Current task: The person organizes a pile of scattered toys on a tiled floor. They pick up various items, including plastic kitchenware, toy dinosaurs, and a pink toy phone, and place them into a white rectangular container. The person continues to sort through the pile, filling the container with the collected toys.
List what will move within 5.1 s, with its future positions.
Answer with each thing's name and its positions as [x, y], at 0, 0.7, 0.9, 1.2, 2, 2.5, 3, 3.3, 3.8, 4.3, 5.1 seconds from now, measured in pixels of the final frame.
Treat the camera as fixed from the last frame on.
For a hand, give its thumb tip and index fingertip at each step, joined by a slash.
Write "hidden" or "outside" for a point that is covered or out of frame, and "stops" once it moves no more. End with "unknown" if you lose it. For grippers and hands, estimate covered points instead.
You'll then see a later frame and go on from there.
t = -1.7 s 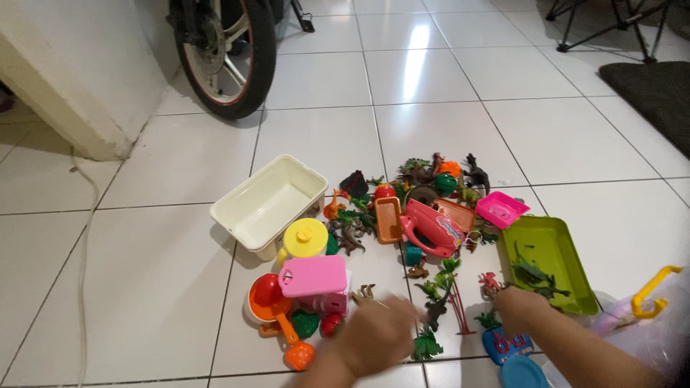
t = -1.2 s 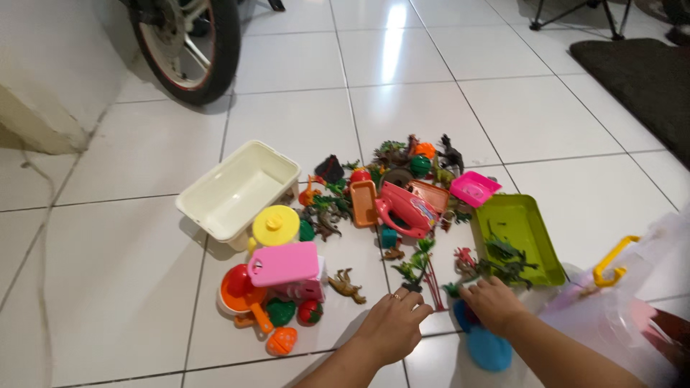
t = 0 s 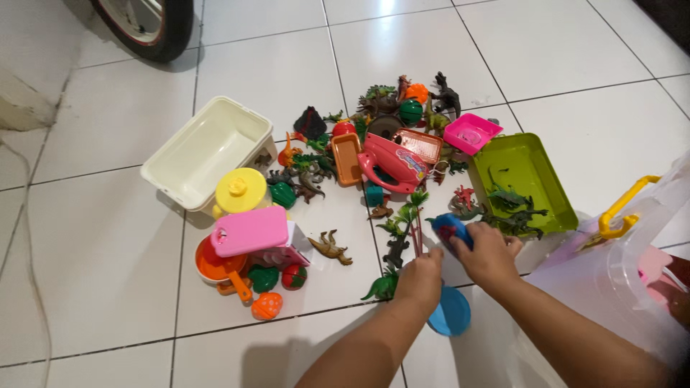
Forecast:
blue toy stove: [452, 232] [322, 277] [319, 291] [285, 298] [231, 331] stops
light blue toy plate: [450, 311] [431, 369] [310, 382] [209, 328] [240, 288] stops
pink toy cutting board: [250, 231] [250, 231] [250, 231] [250, 231] [250, 231] [250, 231] [321, 178] [327, 175] [273, 198] [257, 229] [266, 229]
small orange toy tray: [347, 158] [347, 158] [347, 158] [347, 158] [347, 158] [347, 158] [347, 158] [347, 158] [347, 158] [347, 158] [319, 126]
left hand: [438, 282]/[437, 258] [418, 350]/[417, 350] [307, 387]/[309, 374] [222, 322]/[216, 311] [223, 283]/[213, 262] [269, 308]/[239, 312] [245, 277]/[240, 243] [231, 263]/[245, 211] [222, 243]/[208, 172] [234, 257]/[248, 218] [182, 198]/[184, 166]
right hand: [453, 240]/[465, 241] [329, 292]/[323, 283] [319, 301]/[315, 292] [279, 313]/[279, 302] [370, 263]/[370, 251] [374, 279]/[369, 265] [335, 203]/[337, 194] [332, 200]/[337, 193] [302, 194]/[299, 184] [312, 192]/[320, 193] [320, 156]/[324, 152]

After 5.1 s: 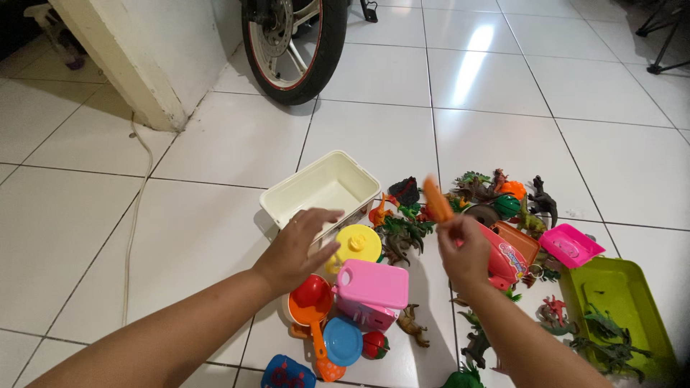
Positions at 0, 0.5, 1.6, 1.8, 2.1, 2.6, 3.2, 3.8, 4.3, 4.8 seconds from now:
white rectangular container: [320, 194] [320, 194] [339, 127] [438, 144] [502, 182] [488, 169] [514, 203] [511, 180] [476, 182] [478, 183]
small orange toy tray: [437, 200] [327, 359] [357, 340] stops
bright green toy dinosaur: [464, 378] [464, 378] [464, 378] [464, 378] [476, 350] [505, 283] [485, 196] [505, 212] stops
dark brown sail-backed toy dinosaur: [475, 346] [475, 346] [475, 346] [475, 346] [475, 346] [475, 346] [475, 346] [475, 346] [471, 327] [467, 310]
left hand: [338, 245]/[340, 215] [275, 223]/[268, 236] [306, 171]/[305, 173] [364, 163]/[356, 151] [425, 187]/[420, 162] [423, 183]/[419, 168] [439, 205]/[435, 191] [435, 198]/[433, 196] [411, 194]/[414, 186] [409, 195]/[412, 187]
right hand: [438, 230]/[442, 227] outside [513, 372]/[498, 350] [544, 362]/[530, 340] [466, 373]/[444, 348] [487, 290]/[472, 272] [474, 207]/[472, 189] [478, 176]/[477, 157] [480, 363]/[451, 333] [473, 334]/[457, 310]

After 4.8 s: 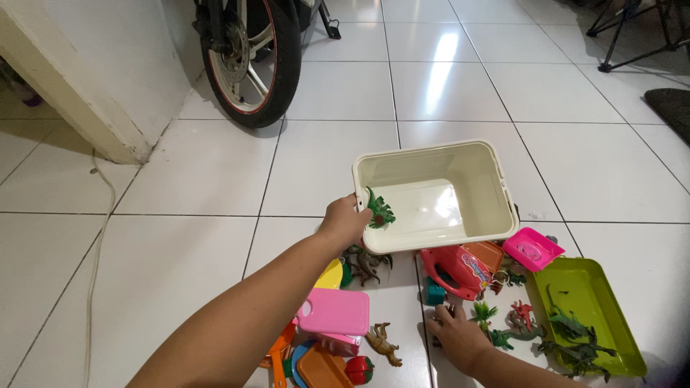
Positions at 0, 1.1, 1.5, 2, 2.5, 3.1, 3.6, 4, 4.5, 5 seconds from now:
white rectangular container: [436, 196] [457, 227] [475, 245] [465, 235] [470, 224] [434, 203] [431, 204] [429, 209] [450, 218] [451, 212]
dark brown sail-backed toy dinosaur: [440, 323] [477, 232] [451, 240] [447, 217] [419, 218] [409, 215] stops
small brown toy dinosaur: hidden [449, 208] [414, 244] [414, 244] [414, 244] [414, 244] [414, 244] [414, 244] [414, 244] hidden
tan toy dinosaur: [383, 343] [383, 343] [383, 343] [383, 343] [383, 343] [378, 342] [424, 339] [450, 220] [410, 218] [407, 220]
left hand: [367, 214]/[371, 205] [386, 232]/[386, 223] [399, 244]/[399, 238] [395, 238]/[388, 237] [394, 232]/[394, 230] [370, 220]/[370, 216] [368, 220]/[369, 216] [371, 224]/[373, 217] [384, 232]/[386, 225] [388, 229]/[390, 222]
right hand: [447, 348]/[430, 324] [461, 224]/[459, 209] [433, 238]/[433, 229] [441, 235]/[436, 211] [410, 224]/[400, 196] [392, 363]/[374, 330] [438, 357]/[416, 330] [455, 239]/[443, 213] [406, 240]/[410, 207] [409, 236]/[406, 216]

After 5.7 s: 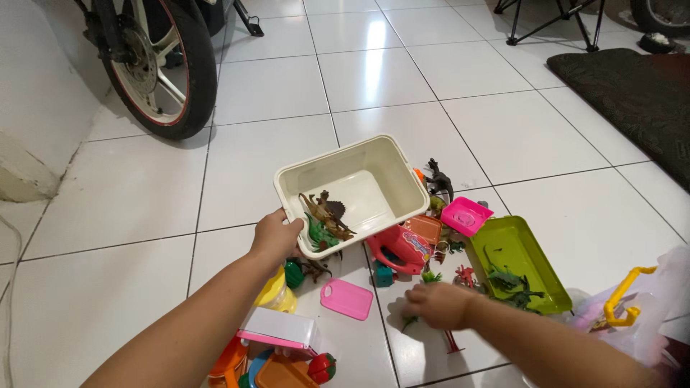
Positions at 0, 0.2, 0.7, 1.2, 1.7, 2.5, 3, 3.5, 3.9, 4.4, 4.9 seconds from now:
white rectangular container: [351, 195] [358, 199] [383, 204] [358, 187] [313, 171] [311, 172] [323, 172] [377, 194] [366, 196] [378, 201] [328, 176]
small olive green toy dinosaur: [410, 319] [401, 316] [355, 193] [308, 211] [263, 199] [263, 199] [263, 199] hidden hidden hidden hidden
gray toy dinosaur: [314, 268] [314, 268] [314, 268] [314, 268] [312, 265] [335, 260] [380, 200] [321, 192] [319, 187] [319, 209] [238, 191]
left hand: [302, 222]/[304, 217] [304, 225]/[307, 220] [326, 227]/[324, 227] [306, 215]/[306, 214] [270, 205]/[270, 198] [264, 206]/[265, 196] [280, 204]/[281, 198] [320, 222]/[324, 216] [312, 224]/[315, 219] [318, 227]/[321, 216] [280, 209]/[281, 202]
right hand: [427, 319]/[410, 310] [413, 321]/[393, 314] [358, 208]/[366, 191] [313, 206]/[312, 196] [324, 283]/[310, 260] [344, 270]/[332, 256] [401, 214]/[389, 190] [327, 203]/[323, 188] [331, 182]/[323, 172] [326, 214]/[318, 210] [317, 209]/[311, 198]

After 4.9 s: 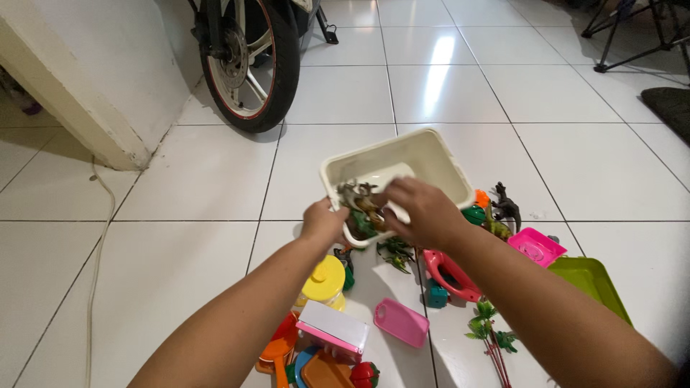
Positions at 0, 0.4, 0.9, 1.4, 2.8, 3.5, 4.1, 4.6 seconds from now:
white rectangular container: [397, 185] [360, 178] [360, 182] [374, 180] [431, 181] [451, 197] [448, 200] [457, 193]
dark green toy dinosaur: [396, 255] [396, 255] [377, 264] [422, 205] [440, 186] [436, 191] [452, 172] [427, 176]
left hand: [345, 211]/[346, 204] [318, 206]/[319, 197] [316, 209]/[318, 201] [328, 205]/[330, 197] [372, 203]/[372, 197] [386, 217]/[390, 205] stops
right hand: [388, 216]/[383, 205] [400, 266]/[389, 232] [379, 276]/[378, 262] [431, 205]/[421, 195] [444, 183]/[437, 178] [444, 189]/[443, 188] [441, 174]/[437, 165] [419, 180]/[414, 162]

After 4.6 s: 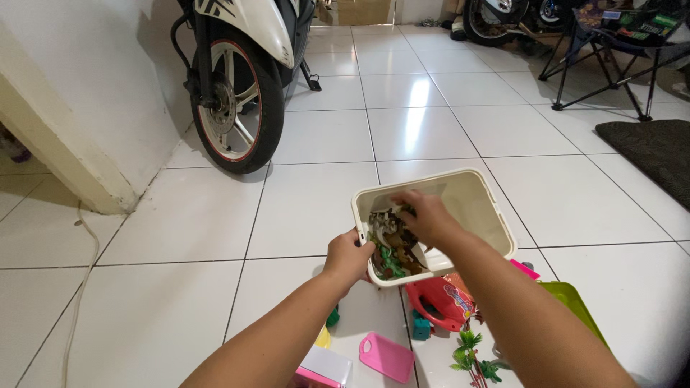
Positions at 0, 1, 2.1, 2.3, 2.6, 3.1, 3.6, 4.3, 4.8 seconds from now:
white rectangular container: [433, 226] [376, 195] [335, 202] [334, 199] [314, 215] [298, 214] [314, 207] [483, 329] [454, 324]
dark green toy dinosaur: [405, 211] [304, 211] stops
orange toy dinosaur: hidden [329, 272] [340, 269] [341, 268] [336, 276] hidden hidden [567, 310] [475, 326]
dark gray long-tailed toy dinosaur: [325, 292] [325, 292] [325, 292] [325, 292] [325, 292] [330, 287] [364, 276] [509, 275] [429, 299]
left hand: [371, 246]/[375, 243] [328, 223]/[331, 215] [290, 231]/[293, 225] [290, 228]/[293, 223] [277, 241]/[279, 234] [263, 244]/[266, 241] [277, 236]/[278, 229] [404, 316]/[403, 315] [381, 312]/[379, 313]
right hand: [399, 215]/[393, 198] [380, 276]/[376, 268] [351, 287]/[347, 266] [334, 274]/[343, 256] [330, 299]/[329, 278] [339, 296]/[345, 278] [372, 288]/[371, 268] [524, 292]/[521, 291] [448, 312]/[461, 310]

